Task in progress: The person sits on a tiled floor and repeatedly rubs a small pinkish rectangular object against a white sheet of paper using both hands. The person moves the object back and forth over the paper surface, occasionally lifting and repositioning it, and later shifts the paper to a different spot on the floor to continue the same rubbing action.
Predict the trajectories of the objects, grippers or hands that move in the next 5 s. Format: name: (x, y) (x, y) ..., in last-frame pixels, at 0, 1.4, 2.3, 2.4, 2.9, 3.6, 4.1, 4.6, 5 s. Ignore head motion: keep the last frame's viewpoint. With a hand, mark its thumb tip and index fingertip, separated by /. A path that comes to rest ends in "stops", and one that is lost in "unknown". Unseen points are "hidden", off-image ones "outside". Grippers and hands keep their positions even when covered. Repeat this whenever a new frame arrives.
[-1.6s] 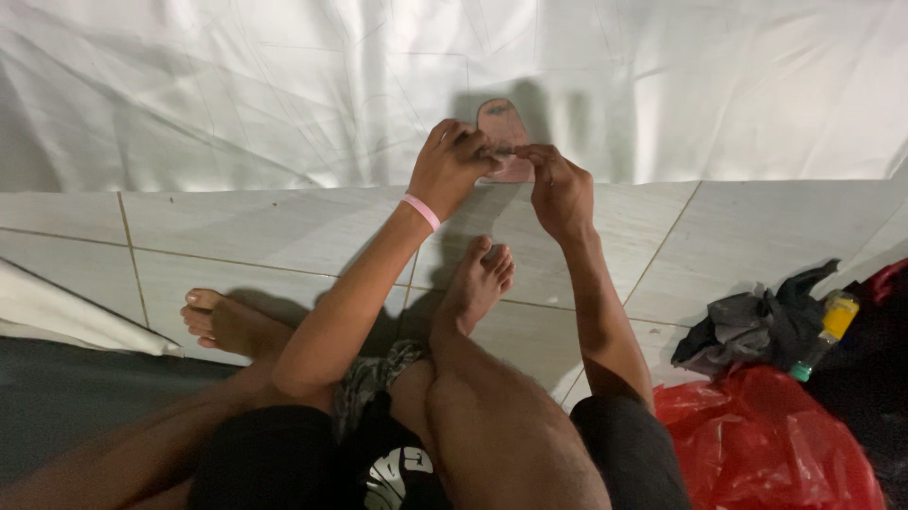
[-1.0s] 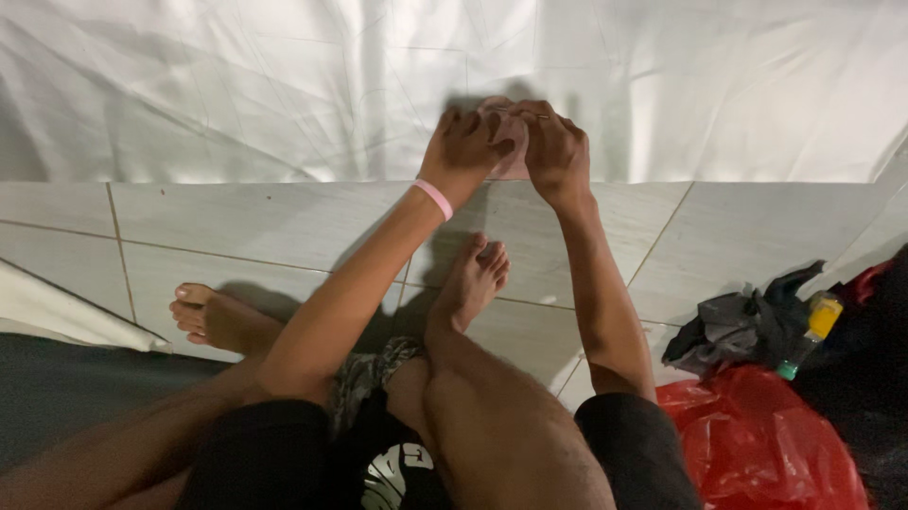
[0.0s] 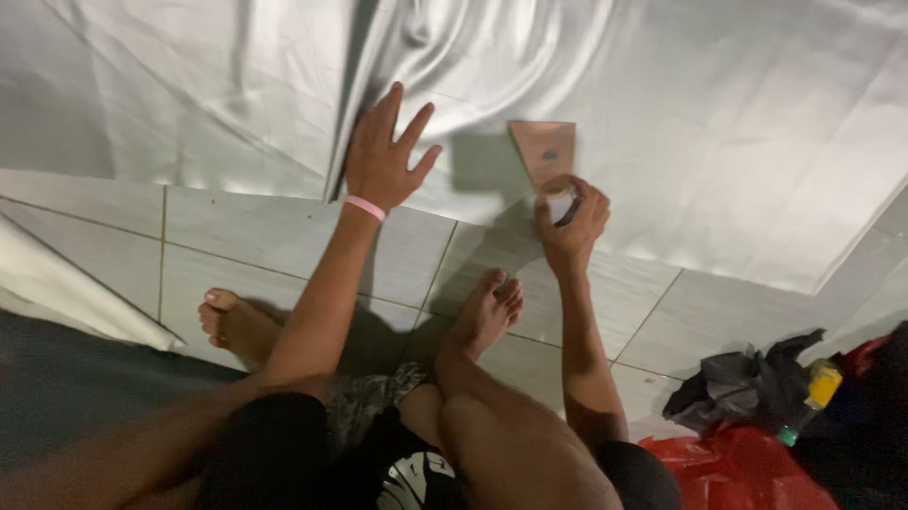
pinkish cardboard template: (546, 153) (502, 174) (498, 172) (498, 170) (496, 165) (500, 165) (514, 174) (516, 181) (515, 183)
large silvery white sheet: (482, 99) (466, 121) stops
left hand: (434, 151)/(425, 105) (463, 188)/(469, 164) (482, 205)/(468, 164) (500, 197)/(491, 154) (501, 221)/(513, 206) (514, 218)/(524, 189) (501, 204)/(513, 187) (501, 207)/(530, 167) (504, 218)/(532, 156)
right hand: (539, 201)/(569, 179) (499, 222)/(528, 188) (495, 223)/(521, 190) (498, 221)/(522, 191) (499, 217)/(487, 207) (541, 178)/(527, 158) (540, 238)/(530, 228) (546, 232)/(540, 224) (544, 222)/(532, 214)

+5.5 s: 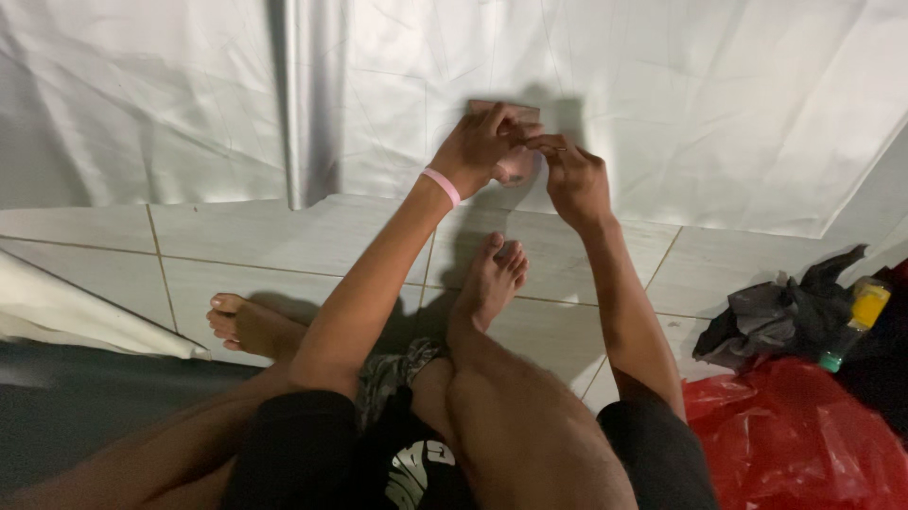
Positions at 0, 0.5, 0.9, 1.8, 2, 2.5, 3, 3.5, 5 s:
pinkish cardboard template: (514, 144) (493, 138) (544, 147) (488, 128) (482, 121) (482, 123) (483, 125) (482, 126) (487, 116)
large silvery white sheet: (461, 85) (461, 85) (461, 85) (439, 59) stops
thin marking pen: (522, 142) (572, 158) (573, 178) hidden hidden hidden hidden hidden hidden
left hand: (507, 181)/(537, 125) (501, 169)/(508, 105) (538, 154)/(513, 124) (454, 151)/(454, 104) (456, 154)/(457, 117) (458, 157)/(456, 125) (458, 160)/(456, 133) (458, 161)/(456, 134) (478, 168)/(494, 160)
right hand: (552, 153)/(537, 144) (606, 168)/(585, 157) (563, 190)/(580, 165) (516, 162)/(518, 151) (515, 155)/(519, 125) (508, 170)/(509, 130) (508, 172)/(510, 136) (509, 173)/(510, 140) (479, 149)/(474, 136)

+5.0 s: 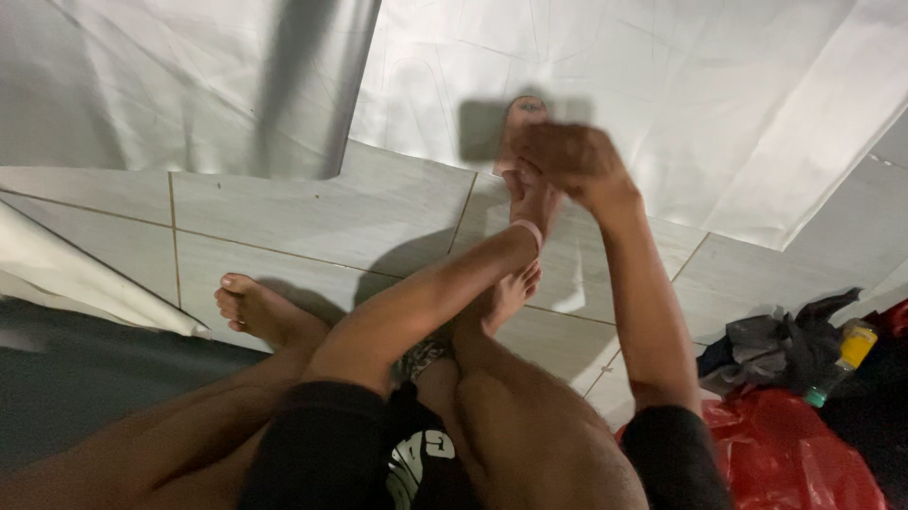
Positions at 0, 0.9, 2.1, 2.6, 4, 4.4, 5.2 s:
pinkish cardboard template: (522, 125) (533, 143) (535, 141) (526, 137) (584, 127) (571, 116) (565, 111)
thin marking pen: hidden (560, 176) (560, 189) (536, 149) hidden hidden hidden
left hand: (508, 176)/(523, 169) (510, 166)/(520, 169) (502, 152)/(529, 161) (495, 155)/(499, 155) (557, 156)/(539, 107) (527, 149)/(543, 108) (528, 151)/(543, 104)
right hand: (526, 159)/(523, 146) (578, 195)/(566, 180) (583, 216)/(571, 199) (563, 163)/(554, 153) (579, 178)/(613, 139) (554, 171)/(595, 127) (553, 166)/(591, 121)

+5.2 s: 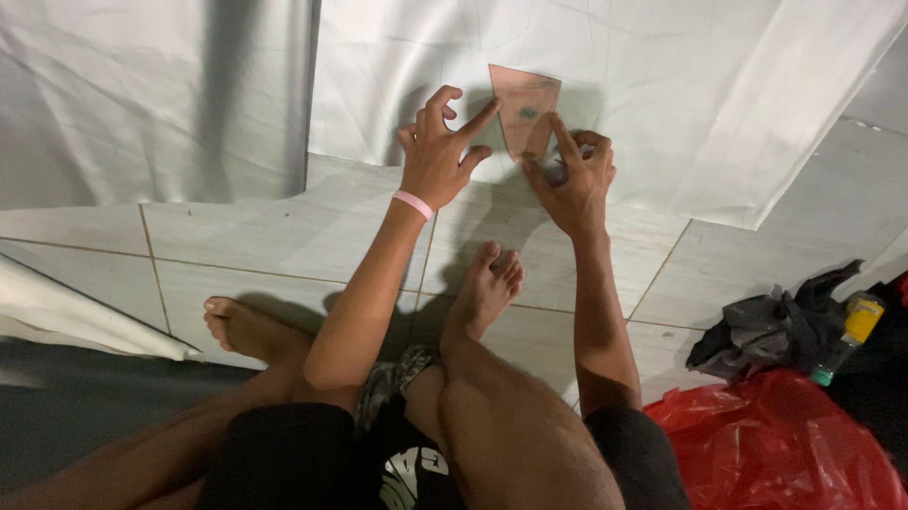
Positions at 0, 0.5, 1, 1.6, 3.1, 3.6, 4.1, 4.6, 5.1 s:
pinkish cardboard template: (525, 112) (524, 110) (517, 108) (528, 105) (541, 120) (542, 125) (541, 122) (538, 127) (496, 81)
thin marking pen: hidden hidden hidden hidden (561, 146) (563, 171) (545, 164) (547, 124) hidden
left hand: (492, 155)/(501, 108) (490, 155)/(501, 107) (512, 148)/(538, 110) (535, 174)/(562, 153) (531, 155)/(546, 113) (530, 157)/(542, 121) (531, 169)/(546, 98) (531, 163)/(548, 84) (497, 84)/(474, 76)
right hand: (520, 168)/(552, 120) (525, 166)/(553, 118) (610, 124)/(628, 102) (542, 167)/(535, 162) (582, 167)/(564, 157) (585, 175)/(570, 171) (573, 172)/(563, 168) (581, 133)/(565, 123) (680, 173)/(667, 176)

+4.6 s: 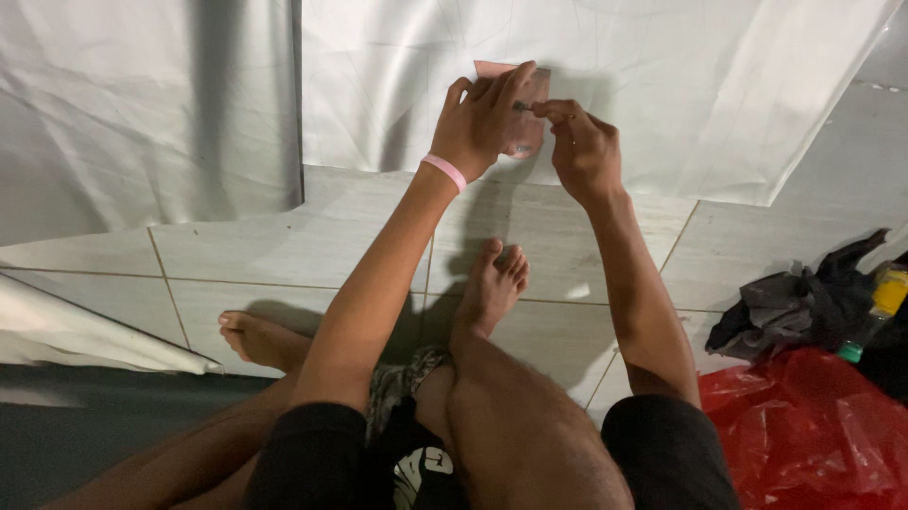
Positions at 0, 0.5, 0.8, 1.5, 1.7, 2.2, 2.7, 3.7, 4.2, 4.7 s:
pinkish cardboard template: (521, 111) (474, 67) (566, 134) (523, 119) (522, 120) (521, 123) (523, 122) (519, 110) (517, 104) (511, 108)
large silvery white sheet: (437, 71) (437, 71) (437, 71) (468, 88) (426, 107) stops
thin marking pen: (528, 106) hidden hidden hidden hidden (561, 148) (565, 151) hidden hidden (519, 85)
left hand: (518, 149)/(526, 64) (475, 70)/(451, 64) (544, 140)/(528, 99) (476, 143)/(494, 130) (475, 142)/(491, 133) (473, 139)/(491, 130) (472, 141)/(490, 135) (504, 149)/(526, 120) (509, 160)/(523, 145) (500, 152)/(540, 124)
right hand: (564, 113)/(546, 104) (674, 145)/(662, 150) (564, 176)/(599, 126) (537, 165)/(552, 123) (538, 166)/(550, 127) (537, 168)/(548, 131) (537, 169)/(550, 131) (583, 121)/(598, 98) (520, 155)/(518, 146) (548, 94)/(538, 86)

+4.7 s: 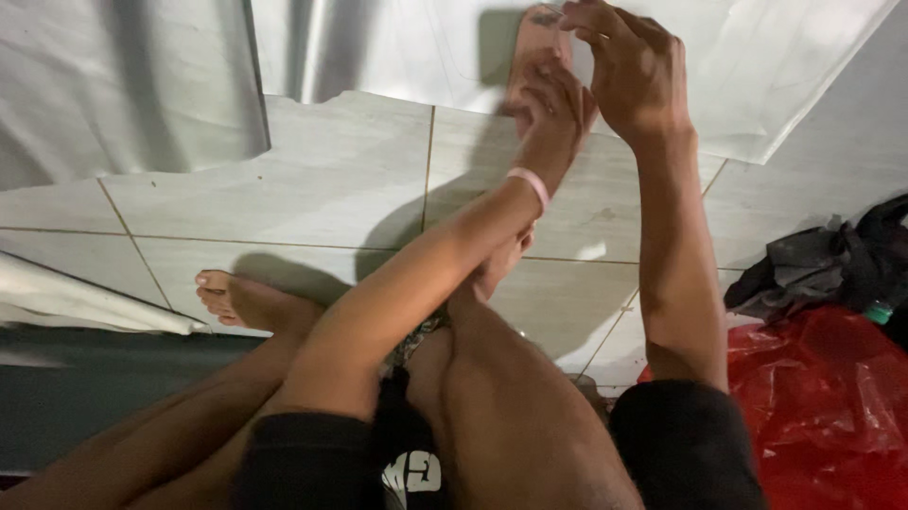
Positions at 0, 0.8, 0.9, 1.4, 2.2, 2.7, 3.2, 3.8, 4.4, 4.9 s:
pinkish cardboard template: (541, 51) (565, 72) (564, 73) (556, 67) (557, 69) (563, 68) (608, 31) (531, 27) stops
large silvery white sheet: (440, 45) (440, 45) (440, 45) (440, 45) (440, 45) (440, 45) (440, 45) (454, 38) (361, 25) (361, 25)
thin marking pen: (559, 17) (529, 122) (528, 123) (593, 97) (573, 59) (575, 20) hidden hidden hidden (575, 68)
left hand: (524, 106)/(575, 71) (533, 101)/(554, 82) (533, 99)/(554, 82) (523, 89)/(542, 87) (523, 96)/(525, 101) (536, 87)/(553, 78) (635, 53)/outside (408, 14)/outside (483, 60)/(496, 9) (485, 63)/(493, 12)
right hand: (595, 31)/(584, 19) (553, 149)/(542, 141) (555, 148)/(544, 140) (629, 122)/(611, 104) (611, 60)/(590, 58) (609, 23)/(591, 24) (690, 93)/(686, 83) (518, 99)/(558, 52) (531, 77)/(569, 17) (525, 89)/(563, 22)

